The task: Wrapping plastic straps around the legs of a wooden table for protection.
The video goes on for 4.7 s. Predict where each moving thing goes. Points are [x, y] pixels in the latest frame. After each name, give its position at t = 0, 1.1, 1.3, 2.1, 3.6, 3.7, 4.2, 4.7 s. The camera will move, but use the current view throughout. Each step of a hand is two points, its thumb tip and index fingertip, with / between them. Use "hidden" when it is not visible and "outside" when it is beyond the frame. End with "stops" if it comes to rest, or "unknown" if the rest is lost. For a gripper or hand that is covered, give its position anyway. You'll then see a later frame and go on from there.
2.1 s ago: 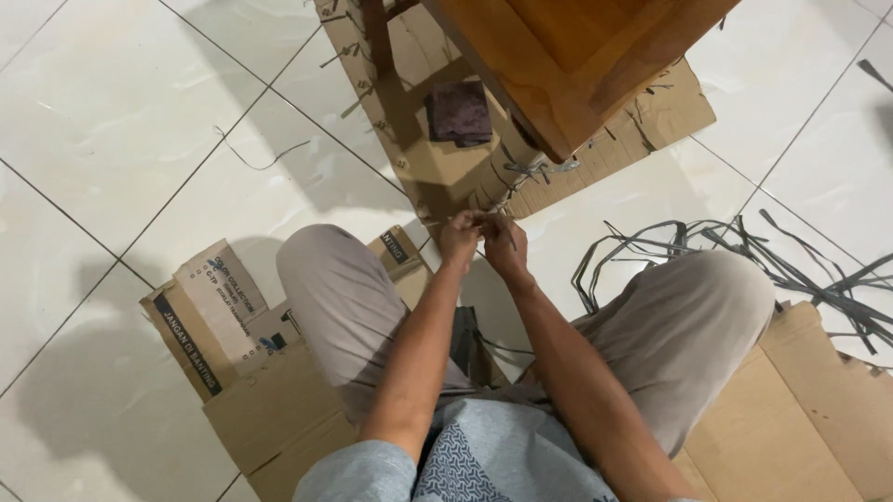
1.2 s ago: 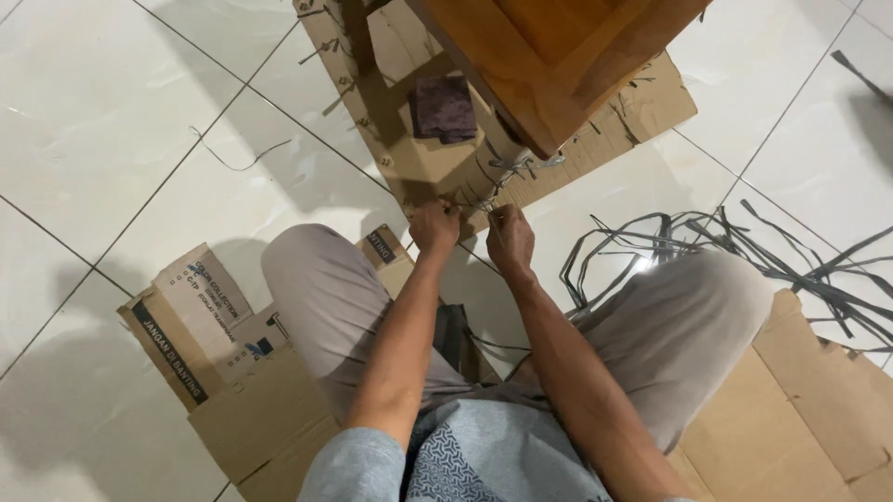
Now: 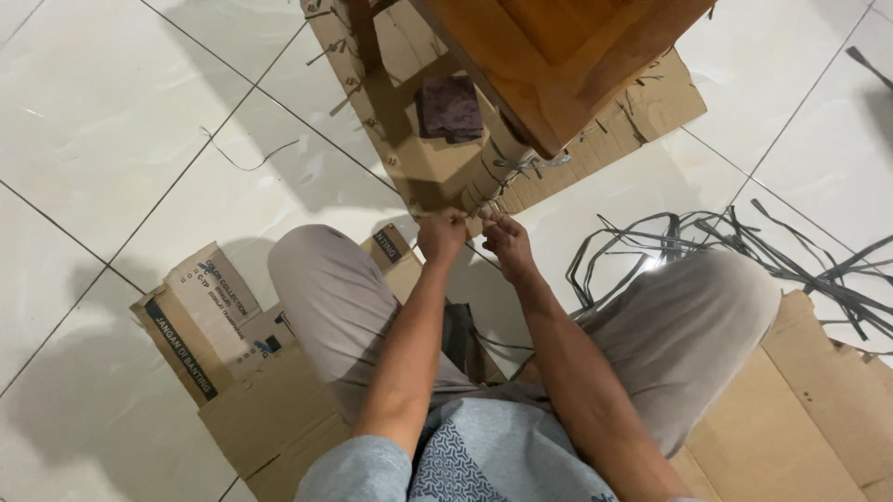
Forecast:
left hand: [463, 218]/[461, 223] [474, 212]/[467, 213] [473, 214]/[466, 214] [473, 207]/[467, 213] [475, 211]/[468, 213] [475, 212]/[470, 214] [475, 213]/[472, 211] [471, 213]/[475, 206]
right hand: [485, 225]/[483, 219] [479, 220]/[480, 216] [478, 219]/[481, 217] [481, 214]/[483, 215] stops

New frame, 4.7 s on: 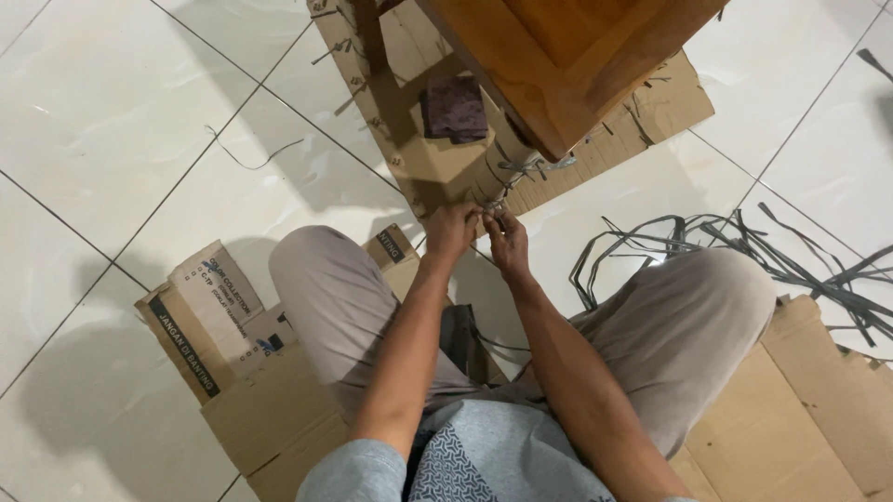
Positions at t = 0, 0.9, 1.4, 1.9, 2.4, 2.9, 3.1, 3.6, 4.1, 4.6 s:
short dark plastic strap: [484, 211] [485, 210] [488, 217] [491, 238] [484, 230] stops
short dark plastic strap: hidden hidden hidden hidden hidden hidden hidden [657, 264] [566, 249] [525, 256]
left hand: [474, 218]/[479, 211] [471, 210]/[464, 210] [472, 215]/[461, 216] [506, 260]/[506, 265] [541, 278]/[542, 277] [574, 298]/[575, 296] [579, 303]/[580, 301] [561, 295]/[562, 292] [567, 259]/[564, 257] [506, 243]/[501, 249]
right hand: [483, 212]/[482, 219] [487, 226]/[490, 232] [481, 245]/[487, 251] [501, 289]/[500, 293] [542, 295]/[543, 292] [608, 321]/[613, 321] [640, 320]/[643, 321] [648, 282]/[652, 271] [574, 277]/[572, 273] [554, 265]/[557, 273]

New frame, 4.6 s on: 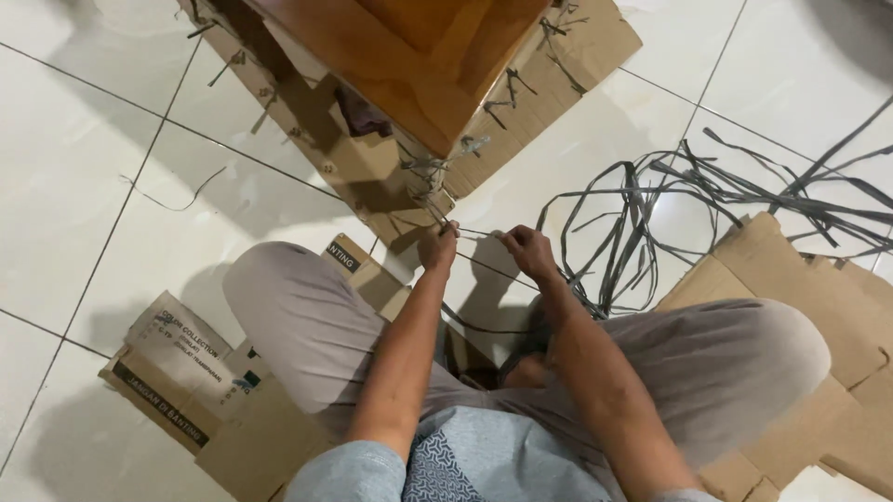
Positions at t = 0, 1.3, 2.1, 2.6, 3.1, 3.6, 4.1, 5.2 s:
short dark plastic strap: [474, 231] [442, 210] [429, 217] [423, 235] [431, 233] [427, 228] [427, 225] [420, 221]
left hand: [454, 223]/[453, 229] [425, 191]/[420, 176] [411, 213]/[410, 215] [424, 225]/[424, 229] [423, 233]/[419, 240] [427, 235]/[425, 229] [423, 240]/[428, 231] [413, 218]/[408, 220]
right hand: [502, 235]/[507, 242] [450, 198]/[456, 201] [444, 220]/[448, 223] [424, 253]/[418, 251] [437, 237]/[441, 234] [418, 221]/[423, 216] [421, 219]/[425, 215] [423, 227]/[424, 225]

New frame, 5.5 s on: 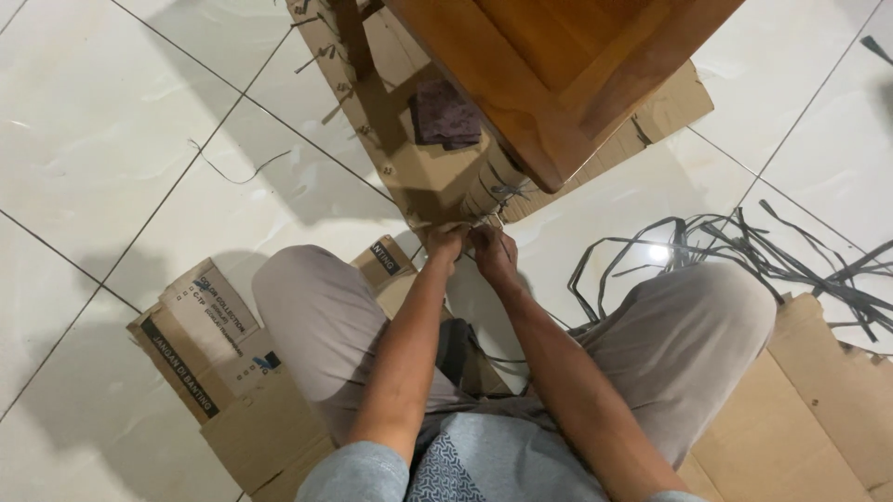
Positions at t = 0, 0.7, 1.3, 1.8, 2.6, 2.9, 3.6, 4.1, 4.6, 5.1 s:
left hand: [466, 222]/[460, 223] [474, 233]/[470, 229] [451, 226]/[451, 229] [446, 220]/[437, 225] [458, 232]/[457, 239] [466, 228]/[460, 239] [468, 226]/[457, 227] [471, 220]/[460, 223] [471, 221]/[462, 226] [470, 233]/[466, 227]
right hand: [474, 236]/[475, 235] [478, 232]/[481, 232] [488, 235]/[488, 234] [492, 236]/[495, 235] [474, 234]/[469, 229] [473, 236]/[475, 234] [473, 230]/[480, 239] [477, 222]/[481, 225] [478, 227]/[481, 227] [476, 232]/[479, 234]

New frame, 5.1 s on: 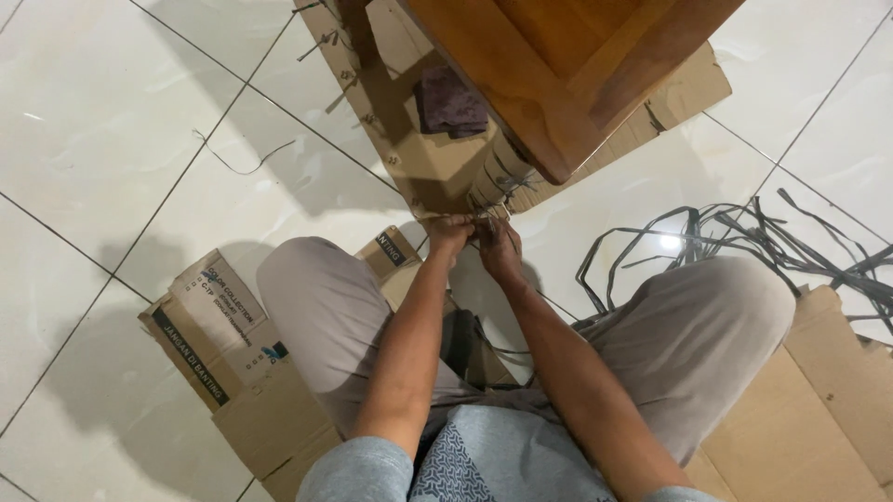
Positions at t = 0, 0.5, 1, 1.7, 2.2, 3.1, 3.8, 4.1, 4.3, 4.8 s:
wooden table: [565, 64] [565, 64] [565, 64] [565, 64] [565, 64] [565, 64] [523, 13] outside outside outside
short dark plastic strap: [477, 220] [480, 221] [482, 219] [485, 220] [488, 222] [499, 295] [499, 295] hidden hidden hidden
left hand: [473, 226]/[469, 220] [471, 226]/[471, 223] [460, 224]/[455, 229] [461, 212]/[453, 220] [459, 210]/[451, 213] [384, 17]/outside outside outside outside [510, 16]/[450, 43]
right hand: [479, 225]/[482, 228] [481, 225]/[484, 225] [489, 231]/[496, 229] [489, 235]/[495, 238] [491, 242]/[499, 245] [608, 127]/[648, 84] [584, 156]/[615, 90] [661, 119]/[683, 68] [753, 85]/[760, 37] [876, 52]/[885, 16]

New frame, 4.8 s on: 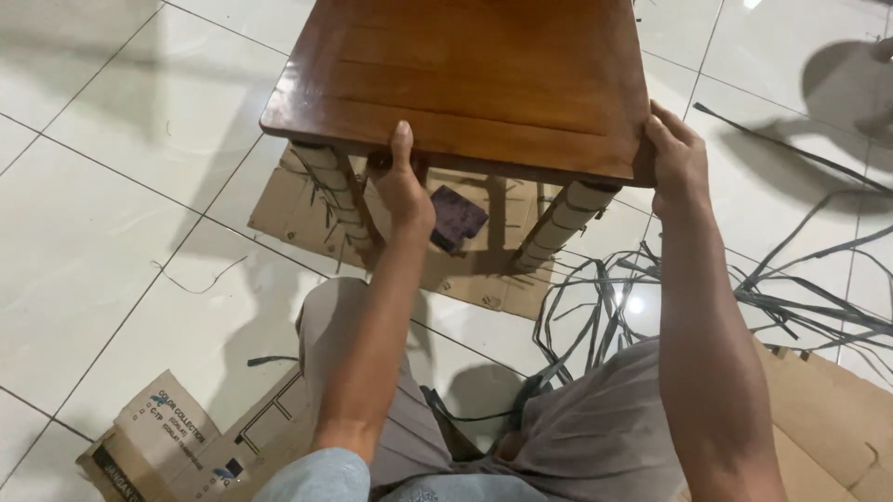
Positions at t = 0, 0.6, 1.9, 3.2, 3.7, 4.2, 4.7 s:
wooden table: [467, 86] [461, 108] [437, 106] [458, 113] stops
left hand: [408, 114]/[371, 137] [421, 188]/[379, 211] [644, 370]/[637, 363] [587, 428]/[584, 421] stops
right hand: [649, 117]/[648, 97] [658, 130]/[652, 120] [664, 238]/[665, 215] [609, 434]/[623, 431] [605, 433]/[614, 424] [620, 439]/[646, 428] [606, 431]/[622, 414]

